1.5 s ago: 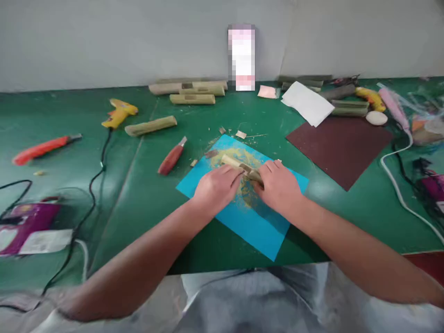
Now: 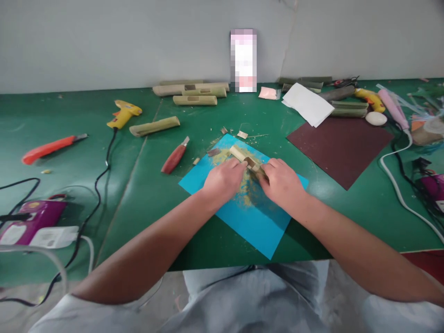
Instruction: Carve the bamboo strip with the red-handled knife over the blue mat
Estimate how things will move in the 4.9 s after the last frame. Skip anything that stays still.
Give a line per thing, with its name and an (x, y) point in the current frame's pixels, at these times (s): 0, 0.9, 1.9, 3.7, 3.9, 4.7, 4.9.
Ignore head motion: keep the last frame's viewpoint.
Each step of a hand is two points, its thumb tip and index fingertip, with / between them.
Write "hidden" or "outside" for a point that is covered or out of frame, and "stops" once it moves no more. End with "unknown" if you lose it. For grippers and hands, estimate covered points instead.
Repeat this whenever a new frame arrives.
blue mat: (245, 192) (245, 192) (245, 192) (245, 192) (245, 192) (250, 185) (250, 184)
right hand: (260, 173)/(263, 178) (261, 172)/(263, 177) (261, 172)/(264, 178) (261, 174)/(264, 176) (261, 179)/(265, 176) (261, 185)/(265, 156) (262, 180)/(263, 156)

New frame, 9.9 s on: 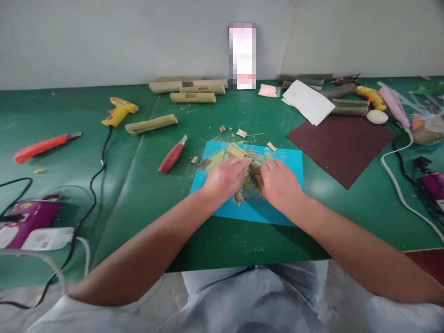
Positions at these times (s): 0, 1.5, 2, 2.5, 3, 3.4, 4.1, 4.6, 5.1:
left hand: (247, 167)/(253, 161) (246, 169)/(253, 162) (246, 168)/(254, 162) (247, 167)/(254, 162) (238, 169)/(246, 161) stops

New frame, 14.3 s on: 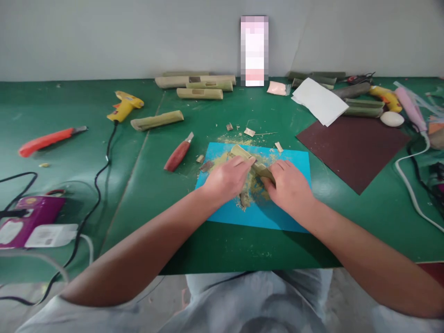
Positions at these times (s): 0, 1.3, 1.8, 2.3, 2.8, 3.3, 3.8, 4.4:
left hand: (247, 167)/(255, 159) (250, 171)/(256, 163) (248, 174)/(255, 164) (248, 173)/(255, 163) (251, 171)/(257, 163) (250, 172)/(258, 162) (251, 171)/(259, 162) (234, 155)/(242, 146)

